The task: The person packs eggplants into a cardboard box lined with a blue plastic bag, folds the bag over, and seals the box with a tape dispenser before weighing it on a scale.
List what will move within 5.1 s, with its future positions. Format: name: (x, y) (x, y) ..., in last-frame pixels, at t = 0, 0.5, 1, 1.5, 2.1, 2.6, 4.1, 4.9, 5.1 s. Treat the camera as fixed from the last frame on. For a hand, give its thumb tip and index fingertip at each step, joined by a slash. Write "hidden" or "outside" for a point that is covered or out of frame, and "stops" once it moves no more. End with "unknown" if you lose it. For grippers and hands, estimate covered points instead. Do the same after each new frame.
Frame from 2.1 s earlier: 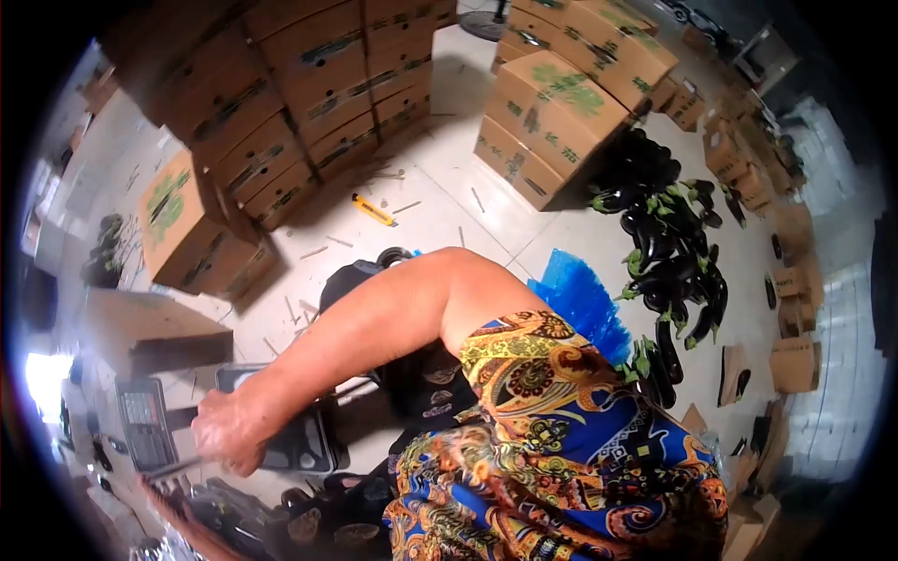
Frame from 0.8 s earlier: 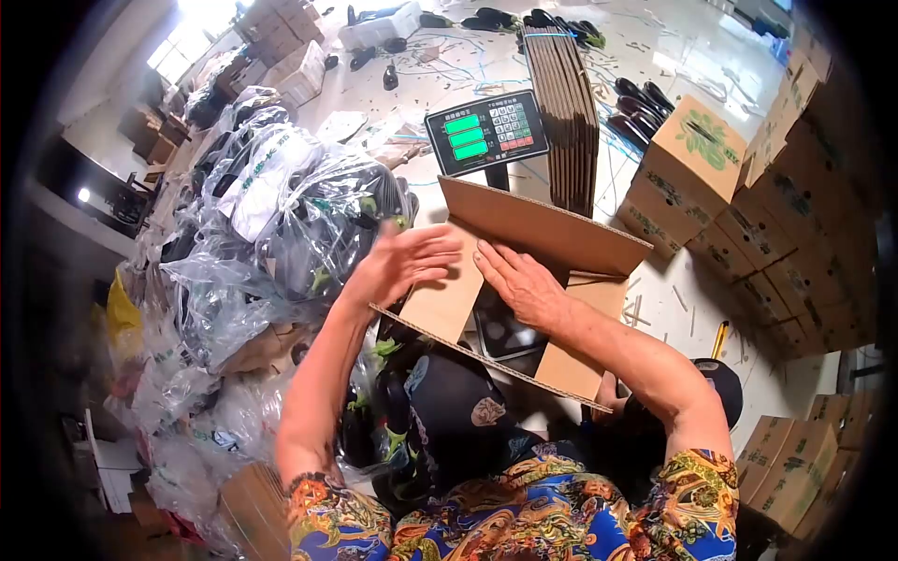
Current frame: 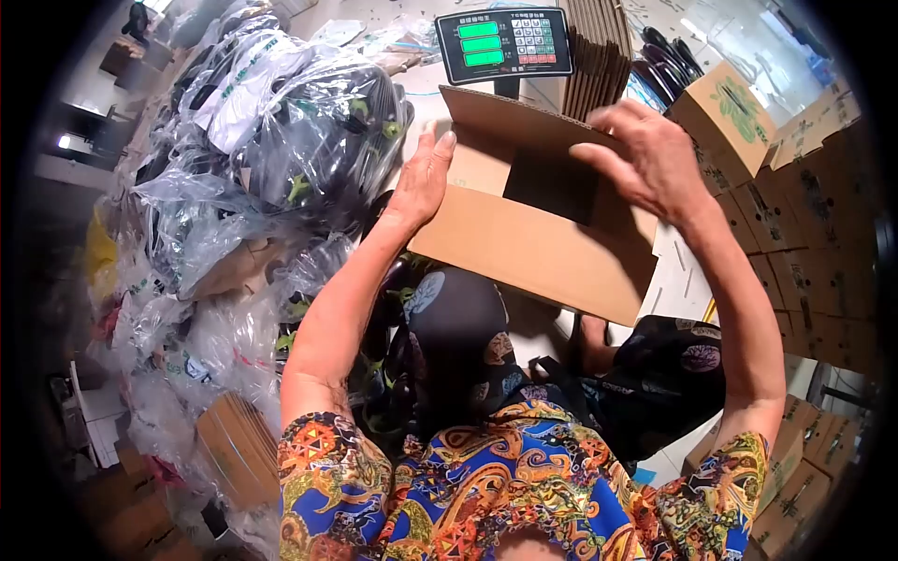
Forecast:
brown cardboard box: (533, 210) (526, 218) (547, 232) (551, 220) (535, 235) (537, 232) (536, 236) (499, 248) (499, 248)
yellow tape dispenser: (675, 355) (675, 355) (675, 355) (675, 355) (675, 355) (662, 357) (597, 198) (592, 208) (588, 207)
left hand: (449, 136)/(429, 121) (427, 116)/(449, 117) (466, 123)/(461, 128) (464, 120)/(469, 121) (466, 132)/(469, 136) (475, 126)/(471, 135) (472, 136)/(477, 138) (486, 147)/(519, 169) (502, 161)/(531, 176)
right hand: (580, 152)/(608, 124) (528, 267)/(539, 182) (531, 258)/(556, 185) (611, 187)/(634, 173) (676, 208)/(671, 186) (644, 368)/(663, 366) (611, 245)/(631, 178) (594, 261)/(617, 195) (595, 260)/(615, 192)

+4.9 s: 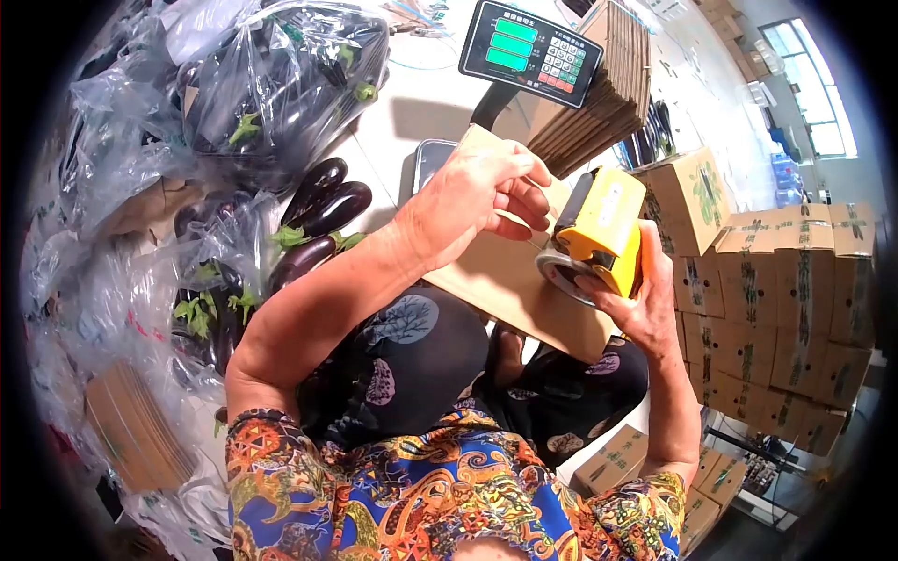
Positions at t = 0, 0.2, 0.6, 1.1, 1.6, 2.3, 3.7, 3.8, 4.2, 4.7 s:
brown cardboard box: (516, 252) (516, 252) (516, 252) (516, 252) (516, 252) (466, 238) (612, 285) (635, 297) (666, 300) (640, 292)
yellow tape dispenser: (592, 236) (589, 233) (582, 229) (566, 228) (544, 218) (526, 216) (643, 303) (645, 309) (619, 313) (586, 325)
left hand: (540, 159)/(550, 186) (552, 177)/(558, 195) (543, 185)/(542, 205) (343, 121)/(349, 130) (368, 148)/(371, 159) (430, 192)/(421, 192) (480, 143)/(480, 125) (485, 146)/(485, 128) (502, 137)/(487, 114) (485, 132)/(476, 112)
right hand: (584, 280)/(613, 230) (585, 279)/(612, 227) (578, 273)/(607, 224) (572, 274)/(608, 233) (557, 254)/(585, 214) (545, 249)/(572, 214) (643, 333)/(666, 307) (643, 338)/(662, 313) (615, 336)/(632, 305) (595, 346)/(607, 332)

